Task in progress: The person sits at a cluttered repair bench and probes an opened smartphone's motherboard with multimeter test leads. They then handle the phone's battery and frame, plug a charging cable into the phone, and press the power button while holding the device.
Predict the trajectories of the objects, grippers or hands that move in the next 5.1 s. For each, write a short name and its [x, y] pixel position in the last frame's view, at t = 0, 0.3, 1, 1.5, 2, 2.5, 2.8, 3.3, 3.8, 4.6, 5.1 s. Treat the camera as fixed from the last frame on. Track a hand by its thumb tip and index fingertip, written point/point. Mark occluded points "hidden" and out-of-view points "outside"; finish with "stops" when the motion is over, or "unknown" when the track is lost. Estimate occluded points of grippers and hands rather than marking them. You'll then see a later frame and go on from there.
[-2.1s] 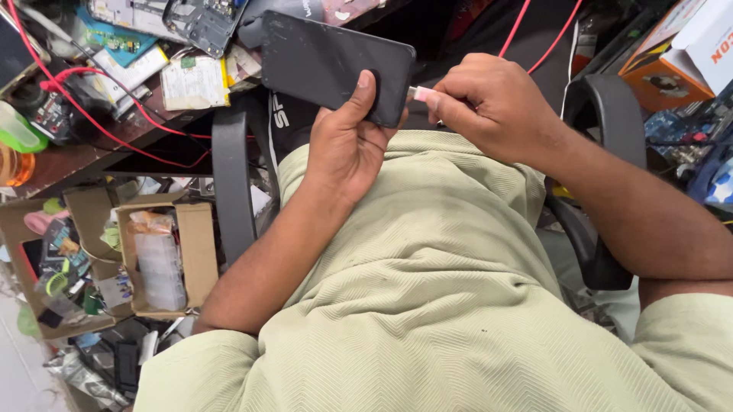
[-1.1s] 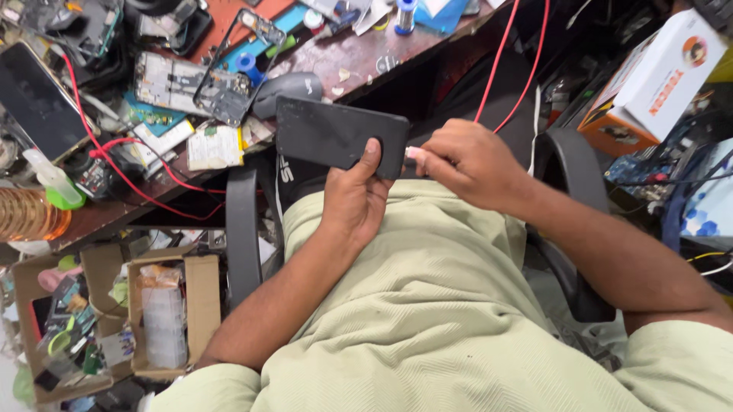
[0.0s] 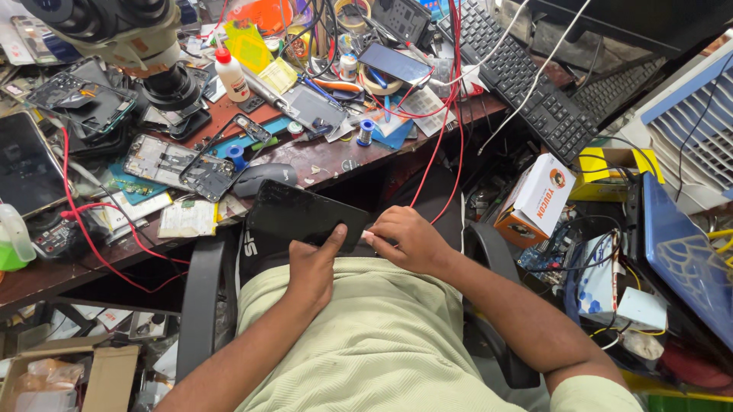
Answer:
opened smartphone with white battery: [307, 220] [308, 220] [309, 221] [311, 220] [310, 218] [316, 220] [323, 216] [364, 249] [377, 217] [380, 216] [385, 213]
red charging cable: [426, 172] [427, 176] [426, 181] [424, 183] [421, 186] [433, 185] [431, 199] [438, 192] stops
left hand: [343, 230]/[343, 226] [345, 231]/[346, 227] [346, 231]/[345, 227] [344, 231]/[344, 229] [346, 232]/[347, 229] [344, 231]/[345, 231] [347, 226]/[342, 220] [341, 234]/[352, 216] [365, 261]/[356, 247] [369, 253]/[356, 244] [373, 254]/[362, 246]
right hand: [369, 242]/[372, 239] [370, 242]/[373, 241] [369, 244]/[376, 244] [369, 246]/[372, 241] [369, 248]/[370, 233] [374, 244]/[376, 229] [387, 257]/[377, 240] [388, 255]/[376, 242] [395, 237]/[387, 218] [399, 235]/[391, 218] [403, 233]/[396, 214]

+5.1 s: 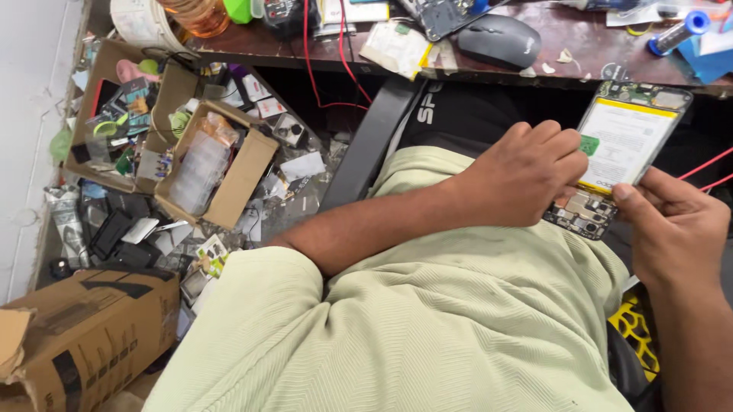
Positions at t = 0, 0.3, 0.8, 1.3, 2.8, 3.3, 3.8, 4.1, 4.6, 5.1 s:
opened smartphone with white battery: [619, 154] [595, 156] [575, 137] [574, 78] [618, 19] stops
left hand: [570, 195]/[568, 178] [565, 187]/[560, 173] [536, 150]/[531, 128] [558, 96]/[553, 85] unknown
right hand: [620, 190]/[623, 163] [603, 191]/[601, 170] [605, 155]/[586, 142] [616, 73]/[595, 79] [658, 117]/[703, 101] [610, 138]/[645, 101] [593, 134]/[614, 107] [564, 82]/[582, 60] outside outside

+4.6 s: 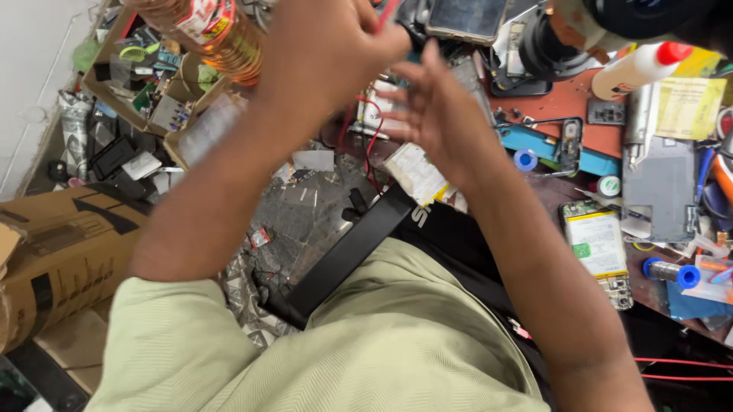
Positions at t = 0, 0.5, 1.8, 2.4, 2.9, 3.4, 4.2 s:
red-tipped multimeter probe: [387, 14] [519, 116] [657, 299] [656, 297] [680, 311] outside hidden
black-tipped multimeter probe: hidden [458, 197] [566, 330] [563, 328] [576, 325] [643, 351] hidden
small clear and green bottle: [289, 91] [289, 91] [257, 89] [279, 158] hidden hidden hidden
left hand: [391, 42]/[375, 45] [440, 249]/[421, 236] [334, 67]/[333, 67] [325, 69]/[319, 68] [381, 122]/[364, 126] [610, 365]/[619, 334] [431, 304]/[458, 300]
right hand: [437, 49]/[387, 71] [501, 174]/[451, 172] [592, 343]/[544, 332] [589, 343]/[540, 331] [602, 348]/[554, 326] outside/[690, 370] unknown

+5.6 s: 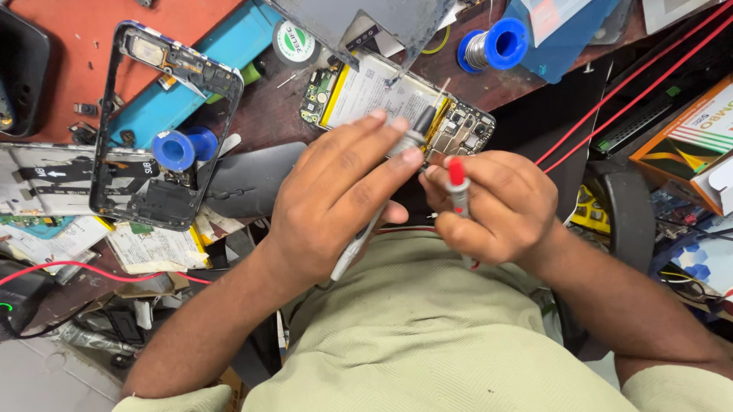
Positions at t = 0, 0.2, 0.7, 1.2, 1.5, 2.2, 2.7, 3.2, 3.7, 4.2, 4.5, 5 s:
opened smartphone with white battery: [397, 111] [399, 107] [401, 109] [401, 107] [412, 96] [413, 89] [414, 85] [410, 90] stops
red-tipped multimeter probe: [459, 195] [450, 196] [481, 193] [466, 194] [501, 164] [510, 155] [511, 155] [625, 149] [523, 213] [523, 210] [519, 208] [506, 211]
black-tipped multimeter probe: [378, 206] [373, 218] [364, 231] [342, 241] [364, 235] [395, 229] [398, 230] [400, 235] stops
left hand: [413, 207]/[412, 151] [414, 227]/[407, 158] [417, 215]/[400, 179] [413, 201]/[411, 175] [440, 206]/[419, 171] [453, 203]/[441, 165] [447, 192]/[448, 163] stops
right hand: [425, 178]/[451, 210] [444, 198]/[465, 208] [431, 182]/[462, 197] [446, 179]/[467, 201] [451, 148]/[483, 180] [460, 135]/[488, 172] [463, 131]/[487, 168] [558, 187]/[587, 159] [474, 177]/[500, 165] [467, 169]/[493, 160] [466, 168]/[492, 157] [459, 171]/[485, 158]

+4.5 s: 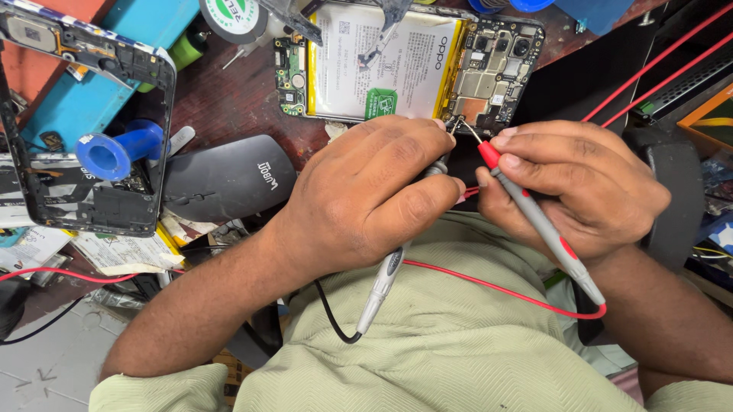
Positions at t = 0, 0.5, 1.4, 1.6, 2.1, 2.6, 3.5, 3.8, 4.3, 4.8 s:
red-tipped multimeter probe: [538, 220] [521, 224] [563, 165] [566, 161] [577, 127] [567, 143] [472, 207] [463, 189] [455, 169] [454, 163]
black-tipped multimeter probe: [393, 261] [397, 258] [469, 161] [481, 132] [466, 139] [453, 170] [353, 183] [349, 166] [346, 162] [350, 168]
left hand: [446, 199]/[446, 179] [449, 198]/[451, 177] [493, 132]/[502, 120] [493, 111]/[507, 100] [509, 147]/[503, 126] [500, 180]/[486, 160] [429, 159]/[409, 154] [418, 142]/[397, 138] [413, 140]/[394, 134] [415, 143]/[399, 139]
right hand: [475, 166]/[507, 156] [467, 170]/[498, 160] [529, 123]/[540, 108] [523, 123]/[534, 102] [524, 102]/[545, 74] [516, 121]/[537, 93] [439, 213]/[459, 179] [438, 192]/[455, 162] [431, 169]/[449, 144] [431, 165]/[451, 138]

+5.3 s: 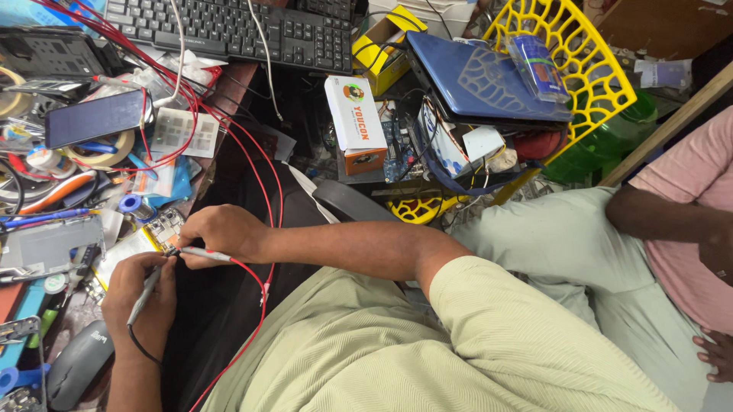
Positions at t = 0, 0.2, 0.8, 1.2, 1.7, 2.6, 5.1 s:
left hand: [173, 260]/[158, 266] [173, 260]/[158, 267] [174, 260]/[159, 264] [175, 259]/[160, 263] [176, 259]/[162, 262] [174, 257]/[162, 260] outside
right hand: [184, 260]/[186, 244] [184, 260]/[187, 244] [186, 259]/[189, 243] [184, 258]/[188, 243] [185, 257]/[186, 241] [179, 257]/[179, 240] [236, 270]/[236, 257]

